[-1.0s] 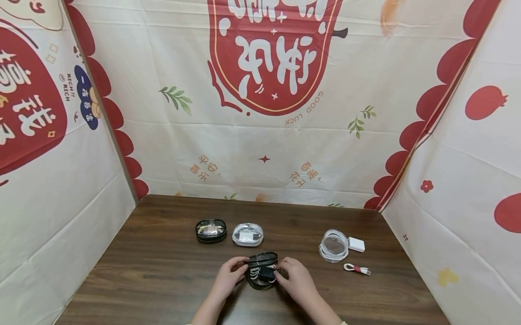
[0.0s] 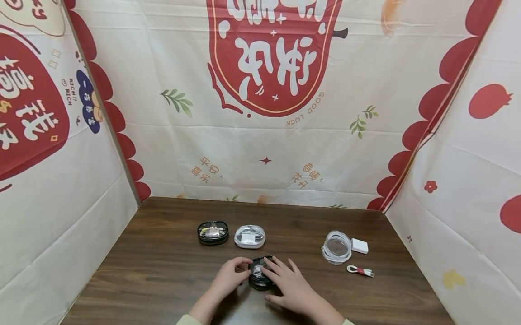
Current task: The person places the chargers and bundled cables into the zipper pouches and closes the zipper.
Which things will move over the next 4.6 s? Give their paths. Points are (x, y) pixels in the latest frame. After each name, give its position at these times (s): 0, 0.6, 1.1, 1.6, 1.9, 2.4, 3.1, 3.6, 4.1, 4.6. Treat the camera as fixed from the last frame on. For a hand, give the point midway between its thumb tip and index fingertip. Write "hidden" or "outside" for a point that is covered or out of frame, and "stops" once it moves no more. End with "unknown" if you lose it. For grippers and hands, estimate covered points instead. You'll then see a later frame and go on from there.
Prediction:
left hand: (259, 268) (262, 264) (261, 268) (260, 266) (260, 269) (258, 269) (256, 285) (254, 276) (256, 266) (255, 267)

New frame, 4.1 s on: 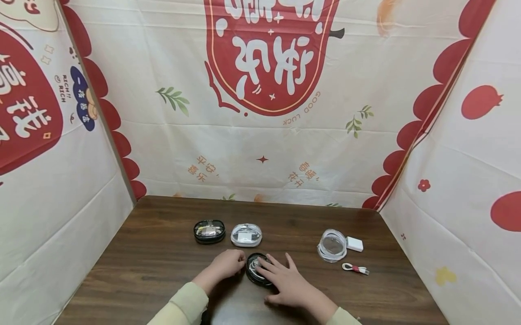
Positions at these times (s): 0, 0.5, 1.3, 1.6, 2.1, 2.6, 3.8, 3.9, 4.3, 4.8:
left hand: (253, 265) (252, 265) (250, 274) (252, 278) (253, 279) (251, 270) (251, 276) (251, 276) (254, 279) (255, 275)

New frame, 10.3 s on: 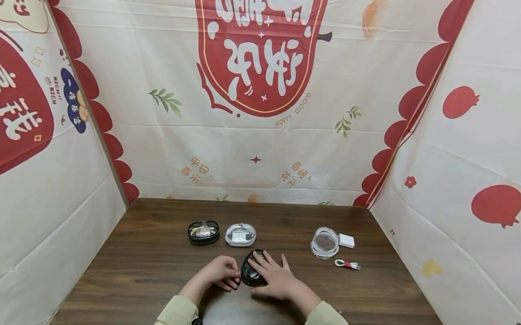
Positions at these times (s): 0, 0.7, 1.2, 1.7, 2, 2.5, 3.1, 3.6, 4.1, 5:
left hand: (248, 275) (247, 271) (246, 263) (245, 265) (245, 266) (245, 270) (248, 275) (247, 268) (244, 261) (244, 264)

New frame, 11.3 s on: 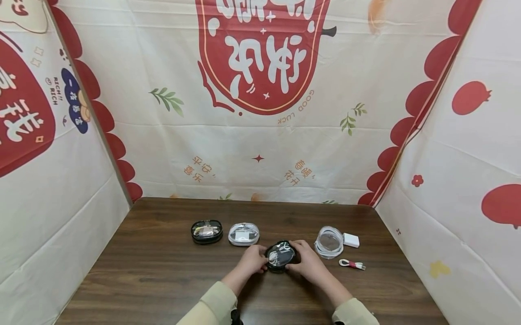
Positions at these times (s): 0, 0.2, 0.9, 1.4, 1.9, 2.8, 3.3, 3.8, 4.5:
black-trimmed clear zipper pouch: (280, 255) (281, 252) (281, 239) stops
white-trimmed clear zipper pouch: (329, 242) (329, 242) (329, 242) (329, 242) (329, 242) (327, 242) (316, 249) (304, 257) (283, 265)
left hand: (276, 256) (277, 252) (278, 244) (278, 241) (288, 248) (314, 254) (310, 254) (302, 259) (287, 268)
right hand: (295, 254) (296, 251) (296, 238) (296, 236) (313, 239) (333, 245) (323, 252) (312, 261) (293, 268)

